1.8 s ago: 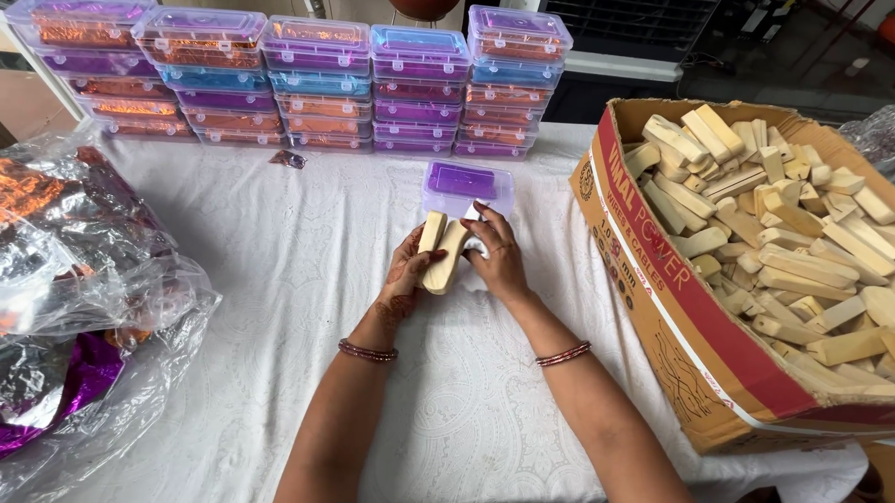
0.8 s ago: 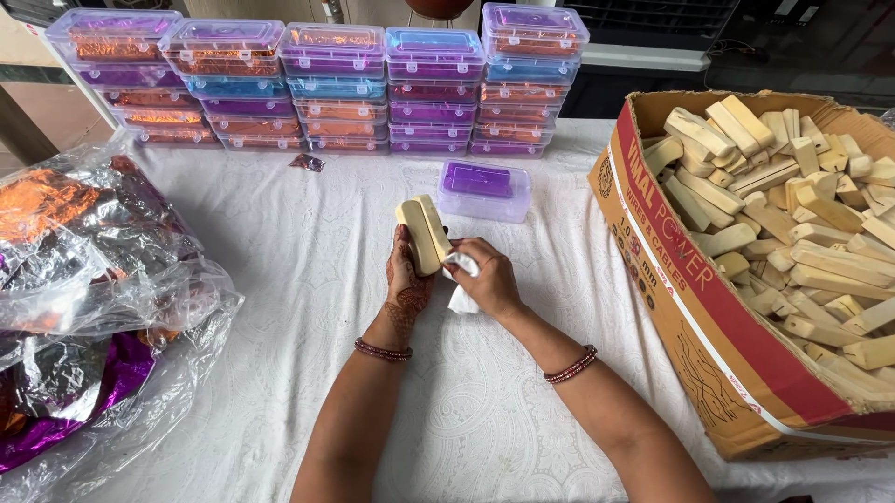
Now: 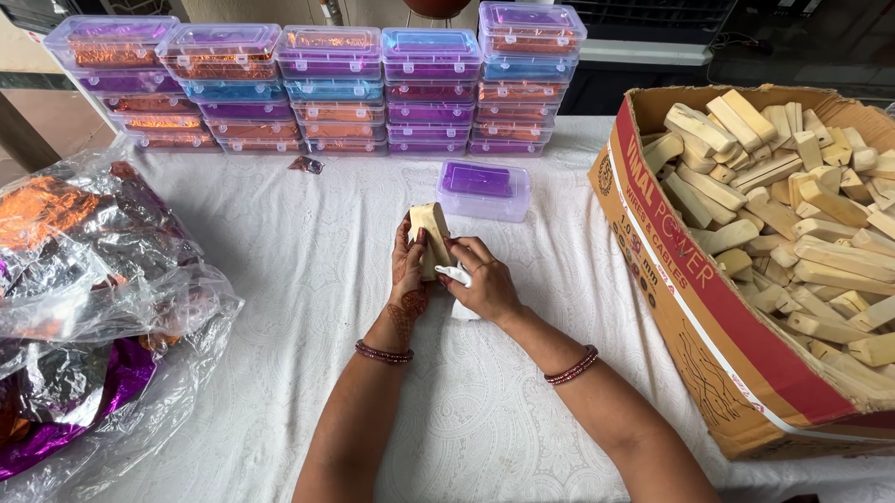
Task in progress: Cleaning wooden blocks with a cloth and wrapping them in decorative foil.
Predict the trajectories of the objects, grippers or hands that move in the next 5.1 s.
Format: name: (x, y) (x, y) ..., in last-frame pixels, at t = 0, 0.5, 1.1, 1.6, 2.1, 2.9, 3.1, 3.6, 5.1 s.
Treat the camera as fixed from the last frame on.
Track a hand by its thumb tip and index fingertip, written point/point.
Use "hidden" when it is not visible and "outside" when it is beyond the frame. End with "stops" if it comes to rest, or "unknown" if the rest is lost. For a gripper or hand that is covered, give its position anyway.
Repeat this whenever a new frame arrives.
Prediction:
pale wooden block: (424, 240) (428, 239) (446, 243) (478, 254) (465, 256) (455, 257) (452, 257) hidden hidden
pale wooden block: (441, 231) (440, 232) (451, 252) (473, 276) (476, 269) (463, 264) (459, 263) hidden (449, 257)
small white cloth: (459, 288) (463, 283) (478, 248) (498, 231) (499, 265) (478, 273) (473, 275) hidden hidden
left hand: (423, 238)/(410, 215) (422, 233)/(412, 206) (432, 240)/(433, 220) (477, 257)/(477, 238) (468, 292)/(430, 212) (453, 254)/(442, 231) (468, 280)/(428, 205) (466, 276)/(426, 211) (465, 293)/(451, 222)
right hand: (443, 274)/(451, 245) (448, 266)/(454, 254) (486, 246)/(477, 222) (498, 221)/(491, 211) (491, 245)/(496, 233) (449, 257)/(449, 247) (457, 253)/(466, 237) (452, 265)/(451, 242) (456, 253)/(466, 234)

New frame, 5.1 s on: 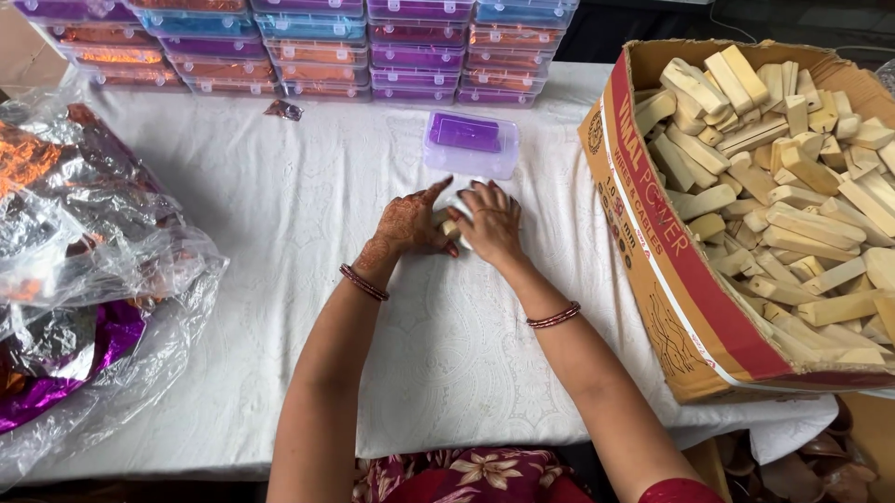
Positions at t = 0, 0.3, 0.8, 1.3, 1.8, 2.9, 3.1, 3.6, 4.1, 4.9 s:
pale wooden block: hidden (457, 208) (434, 177) (464, 206) hidden (443, 198) (446, 197) (452, 195) (458, 193) (407, 212)
pale wooden block: (450, 229) (469, 223) (520, 202) (520, 202) (520, 202) (520, 202) (520, 202) (520, 202) (520, 202) hidden
small white cloth: hidden (491, 167) (477, 176) (497, 206) (422, 194) (480, 197) (436, 190) (431, 203) (491, 200) (439, 228)
left hand: (458, 252)/(444, 179) (451, 225)/(437, 202) (423, 184)/(428, 180) (461, 212)/(459, 199) (430, 193)/(444, 192) (433, 193)/(447, 180) (404, 179)/(439, 186) (428, 196)/(442, 180) (462, 213)/(450, 184) (433, 195)/(464, 210)
right hand: (449, 211)/(458, 191) (467, 194)/(477, 175) (471, 203)/(465, 180) (510, 180)/(497, 179) (410, 215)/(412, 188) (484, 181)/(478, 179) (420, 218)/(421, 188) (429, 222)/(428, 200) (484, 180)/(492, 170) (429, 245)/(436, 226)

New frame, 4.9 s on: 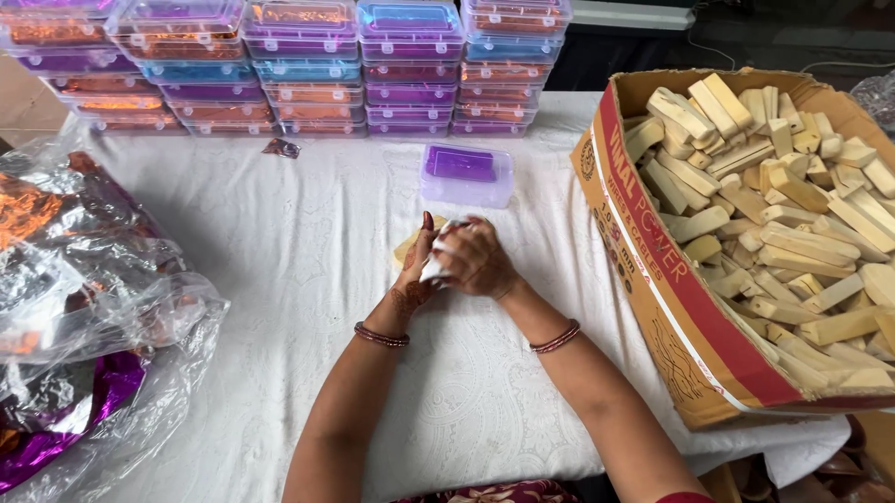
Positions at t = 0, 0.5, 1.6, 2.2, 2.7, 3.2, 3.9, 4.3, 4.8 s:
pale wooden block: (415, 242) (415, 242) (415, 242) (415, 242) (415, 242) (415, 242) (446, 229) (424, 236) (452, 241)
pale wooden block: hidden hidden hidden (416, 220) (449, 241) (450, 260) (411, 228) (400, 221) (444, 230)
small white cloth: (438, 256) (422, 246) (442, 229) (446, 201) (481, 213) (470, 205) (464, 236) (450, 233) (490, 227)
left hand: (430, 222)/(462, 235) (448, 228)/(463, 229) (431, 234)/(438, 217) (401, 219)/(408, 207) (442, 237)/(447, 222) (443, 241)/(456, 226) (410, 225)/(408, 205) (406, 221)/(390, 196) (453, 255)/(429, 217)
right hand: (429, 273)/(435, 254) (430, 256)/(424, 250) (431, 240)/(448, 198) (449, 228)/(432, 214) (485, 203)/(477, 197) (458, 224)/(458, 194) (446, 249)/(464, 224) (434, 237)/(437, 225) (474, 221)/(478, 206)

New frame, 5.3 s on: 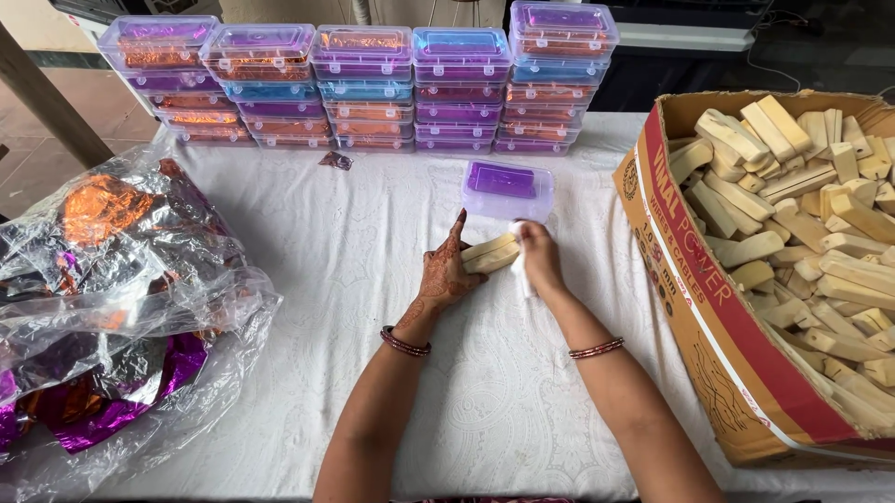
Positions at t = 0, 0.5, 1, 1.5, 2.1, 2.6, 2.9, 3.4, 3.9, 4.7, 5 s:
pale wooden block: (494, 260) (479, 263) hidden hidden hidden hidden (488, 272) (487, 224) (483, 276) hidden hidden
pale wooden block: (488, 247) (475, 253) hidden hidden hidden (448, 218) (480, 257) (451, 237) (478, 235) (466, 246) (461, 247)
small white cloth: (523, 263) (508, 254) (490, 244) (469, 232) (480, 265) (449, 255) (508, 243) (498, 255) (499, 248) (497, 246) (467, 255)
left hand: (488, 282)/(458, 209) (487, 267)/(458, 222) (486, 266)/(472, 216) (469, 245)/(488, 242) (473, 272)/(450, 211) (442, 229)/(451, 220) (487, 251)/(487, 239) (448, 232)/(447, 216) (479, 248)/(487, 237) (455, 236)/(469, 224) (447, 241)/(470, 236)
right hand: (522, 232)/(515, 225) (486, 247)/(487, 231) (489, 249)/(487, 228) (460, 273)/(459, 235) (473, 246)/(474, 229) (446, 272)/(447, 245) (511, 223)/(504, 222) (485, 254)/(500, 218) (484, 252)/(492, 215) (494, 239)/(487, 222) (448, 288)/(446, 244)

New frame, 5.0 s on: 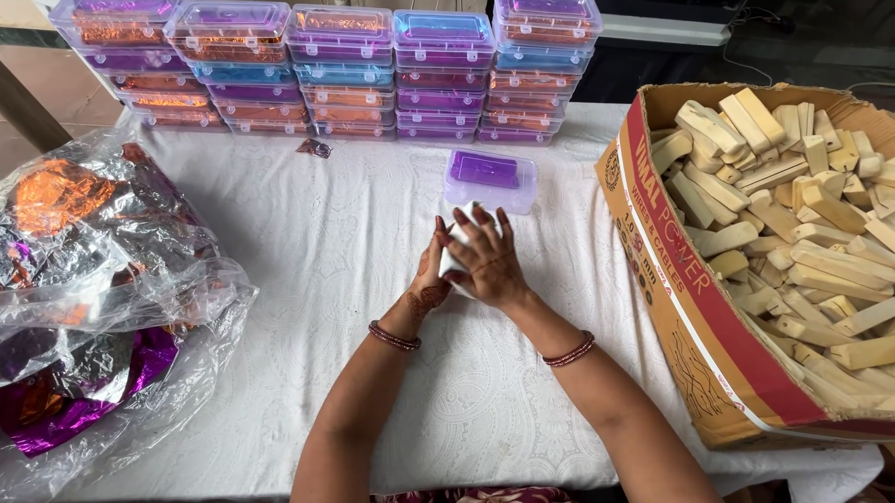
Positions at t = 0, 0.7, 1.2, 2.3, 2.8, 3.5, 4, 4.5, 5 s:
pale wooden block: hidden (462, 244) (448, 229) hidden (484, 259) (481, 260) (490, 258) (480, 263) (481, 267)
pale wooden block: (450, 236) (437, 239) (436, 237) hidden (477, 248) (475, 249) (484, 247) (474, 251) (475, 258)
small white cloth: (457, 243) (480, 255) (472, 280) hidden (504, 231) (508, 204) (514, 228) (495, 247) (495, 244)
left hand: (436, 229)/(459, 225) (417, 230)/(429, 220) (431, 229)/(410, 207) (471, 272)/(439, 203) (477, 278)/(437, 204) (480, 276)/(437, 202) (479, 281)/(443, 207) (481, 278)/(451, 208) (470, 260)/(463, 217)
right hand: (438, 276)/(437, 232) (474, 263)/(483, 250) (451, 256)/(465, 233) (459, 255)/(465, 218) (496, 227)/(501, 217) (494, 229)/(496, 214) (509, 229)/(513, 224) (486, 241)/(490, 230) (478, 249)/(475, 235)

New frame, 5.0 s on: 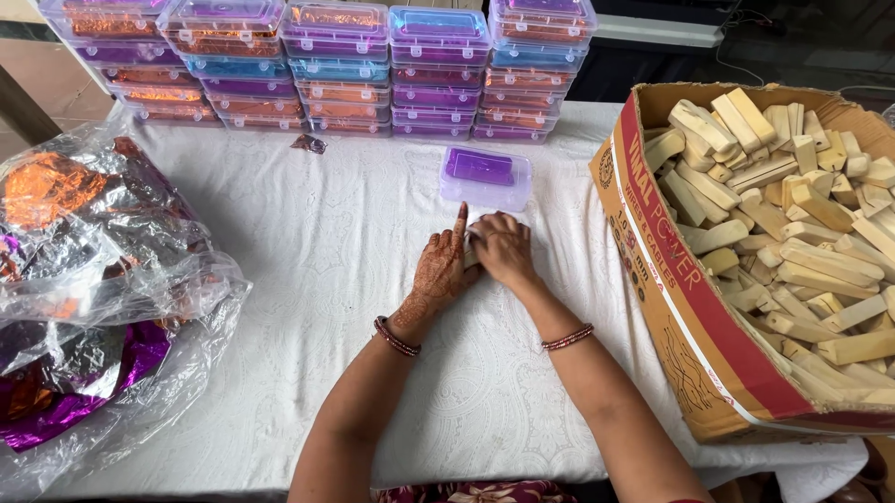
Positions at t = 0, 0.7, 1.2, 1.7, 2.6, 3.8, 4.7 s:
pale wooden block: (478, 262) (481, 269) hidden hidden hidden hidden (425, 262)
pale wooden block: (472, 253) (474, 263) hidden hidden (472, 272) hidden (474, 233)
small white cloth: (492, 239) (493, 231) (469, 259) (457, 244) (488, 244) (469, 270) (479, 258)
left hand: (468, 256)/(461, 213) (474, 249)/(486, 253) (466, 247)/(456, 226) (459, 254)/(441, 221) (473, 248)/(484, 239) (467, 260)/(481, 244) (455, 237)/(464, 226)
right hand: (476, 244)/(473, 231) (489, 239)/(490, 216) (470, 245)/(468, 227) (458, 244)/(463, 224) (478, 240)/(477, 213) (460, 264)/(461, 226) (486, 242)/(484, 241)

